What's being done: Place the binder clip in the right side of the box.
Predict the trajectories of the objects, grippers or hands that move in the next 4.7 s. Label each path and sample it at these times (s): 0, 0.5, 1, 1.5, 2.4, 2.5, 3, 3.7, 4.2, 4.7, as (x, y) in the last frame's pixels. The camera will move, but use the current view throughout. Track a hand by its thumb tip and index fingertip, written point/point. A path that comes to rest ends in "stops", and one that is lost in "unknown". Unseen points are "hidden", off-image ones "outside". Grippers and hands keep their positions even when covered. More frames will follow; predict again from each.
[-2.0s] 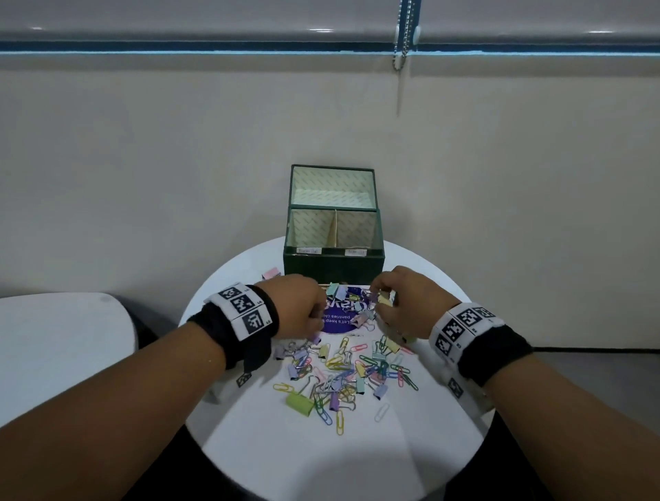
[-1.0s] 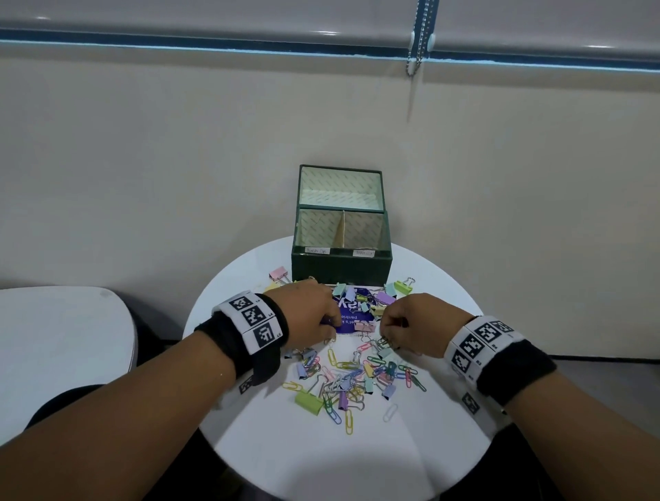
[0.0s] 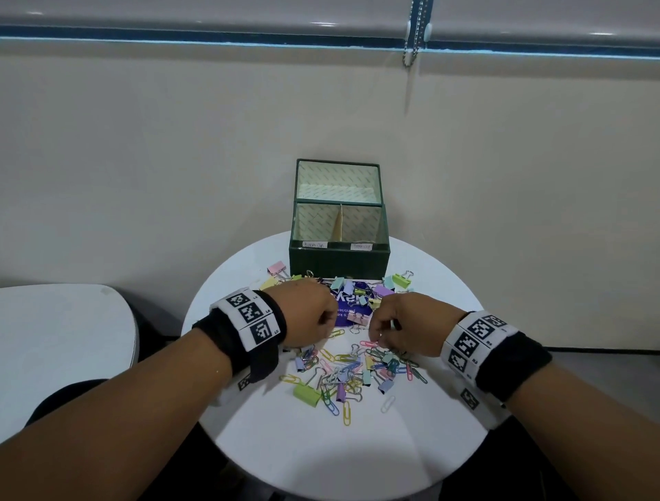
left hand: (328, 324)/(325, 330) (343, 335)/(339, 327) (342, 331)/(337, 332) (341, 263)/(332, 271) (296, 304)/(299, 301) (307, 305)/(309, 306) (340, 333)/(351, 317) (336, 334)/(330, 338) (345, 329)/(347, 338) (334, 329)/(331, 332)
right hand: (380, 338)/(373, 342) (376, 332)/(367, 329) (378, 337)/(377, 342) (379, 338)/(381, 341) (380, 344)/(383, 343) (379, 346)/(382, 343) (373, 267)/(376, 270) (376, 261)/(376, 262) (387, 315)/(385, 321) (389, 323)/(391, 331)

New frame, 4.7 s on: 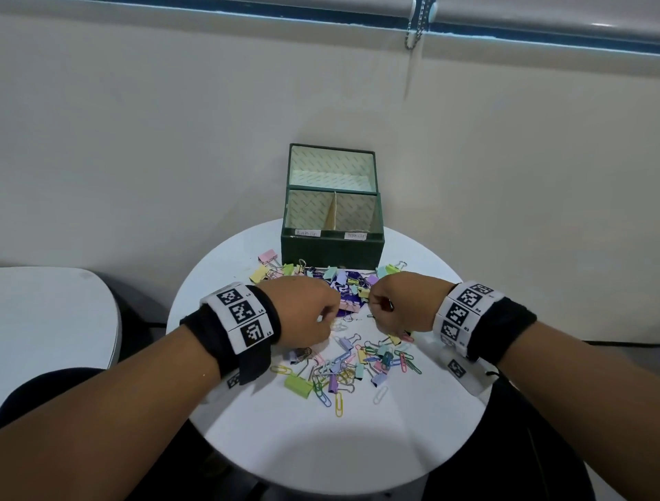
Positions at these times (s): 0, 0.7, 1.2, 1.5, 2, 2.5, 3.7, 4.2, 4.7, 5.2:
yellow paper clip: (280, 369) (280, 369) (280, 369) (280, 369) (280, 369) (280, 369) (285, 372) (347, 224) hidden hidden
left hand: (329, 320)/(326, 322) (328, 244)/(324, 255) (348, 211)/(353, 201) (333, 274)/(338, 271) (296, 338)/(306, 328) (298, 349)/(322, 348) (284, 361)/(279, 363) (337, 219)/(330, 226) (317, 230)/(324, 225) (271, 279)/(279, 287)
right hand: (384, 314)/(385, 322) (386, 226)/(377, 229) (401, 294)/(391, 296) (389, 318)/(386, 316) (382, 319)/(391, 323) (385, 310)/(391, 313) (415, 335)/(413, 333) (402, 325)/(399, 328) (381, 293)/(384, 294) (356, 218)/(347, 216)

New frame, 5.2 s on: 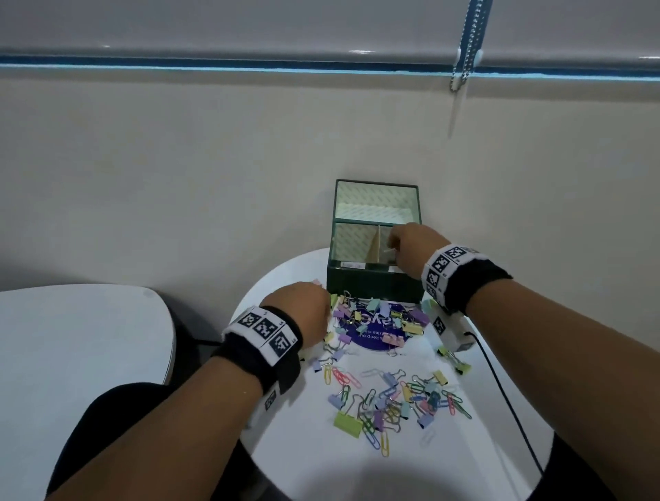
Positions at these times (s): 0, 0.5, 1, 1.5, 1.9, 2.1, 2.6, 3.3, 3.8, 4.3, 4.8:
pink paper clip: (340, 377) (340, 377) (340, 377) (344, 333) (339, 327) (346, 314) (364, 282) (387, 241) hidden hidden hidden
left hand: (317, 310)/(325, 318) (331, 325)/(332, 331) (343, 376)/(342, 370) (337, 332)/(353, 332) (327, 324)/(337, 328) (329, 321)/(341, 329) (332, 315)/(348, 323) (391, 241)/(395, 240) (394, 328)/(404, 325) (406, 357)/(422, 348) (402, 367)/(398, 371)
right hand: (400, 251)/(391, 249) (371, 359)/(365, 359) (380, 341)/(381, 341) (394, 355)/(400, 362) (357, 380)/(360, 381) (369, 318)/(372, 323) (427, 253)/(411, 234) (438, 363)/(434, 364) (452, 369)/(447, 374) (464, 380)/(452, 382) (441, 342)/(437, 348)

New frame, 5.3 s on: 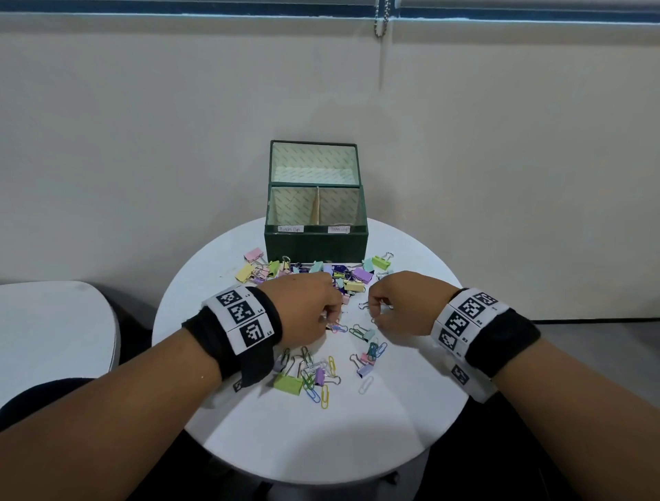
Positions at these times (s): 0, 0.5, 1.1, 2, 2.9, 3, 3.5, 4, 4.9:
left hand: (323, 318)/(334, 324) (362, 347)/(346, 337) (334, 249)/(332, 253) (269, 340)/(281, 328) (269, 302)/(280, 313) (274, 326)/(276, 325) (278, 323)/(274, 327) (278, 311)/(274, 314) (340, 208)/(340, 206)
right hand: (381, 313)/(383, 318) (378, 299)/(383, 302) (359, 209)/(358, 213) (377, 330)/(346, 328) (378, 324)/(382, 318) (384, 307)/(376, 309) (377, 357)/(374, 355) (340, 205)/(331, 203) (392, 332)/(390, 338)

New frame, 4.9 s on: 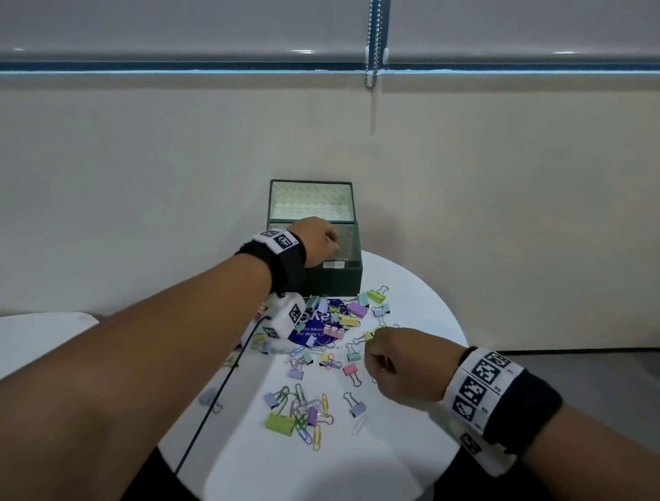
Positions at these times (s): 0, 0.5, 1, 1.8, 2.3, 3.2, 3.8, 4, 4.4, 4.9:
left hand: (335, 244)/(336, 242) (312, 365)/(293, 351) (265, 364)/(290, 353) (281, 354)/(279, 359) (246, 293)/(256, 289) (314, 223)/(319, 226) (239, 293)/(247, 291) (255, 314)/(261, 295) (246, 306)/(243, 310) (239, 294)/(239, 301)
right hand: (386, 370)/(384, 377) (345, 355)/(357, 355) (328, 356)/(336, 352) (344, 366)/(339, 370) (333, 366)/(317, 349) (347, 368)/(348, 367) (333, 240)/(330, 242) (334, 246)/(323, 238) (345, 295)/(331, 300) (349, 304)/(341, 309)

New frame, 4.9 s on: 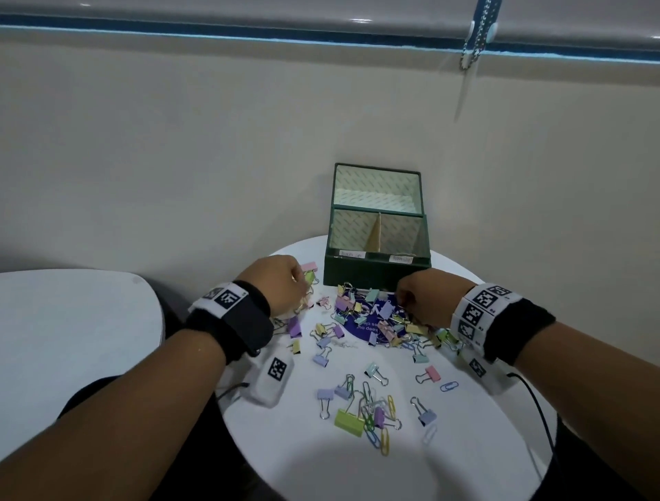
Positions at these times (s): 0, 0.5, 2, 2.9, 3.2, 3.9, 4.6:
left hand: (303, 279)/(302, 285) (361, 355)/(355, 349) (377, 418)/(383, 402) (370, 393)/(374, 396) (371, 413)/(366, 406) (367, 376)/(383, 374) (379, 296)/(376, 315)
right hand: (414, 303)/(404, 307) (440, 300)/(429, 310) (412, 246)/(400, 227) (433, 403)/(408, 402) (436, 404)/(427, 410) (410, 339)/(412, 343) (422, 296)/(411, 292)

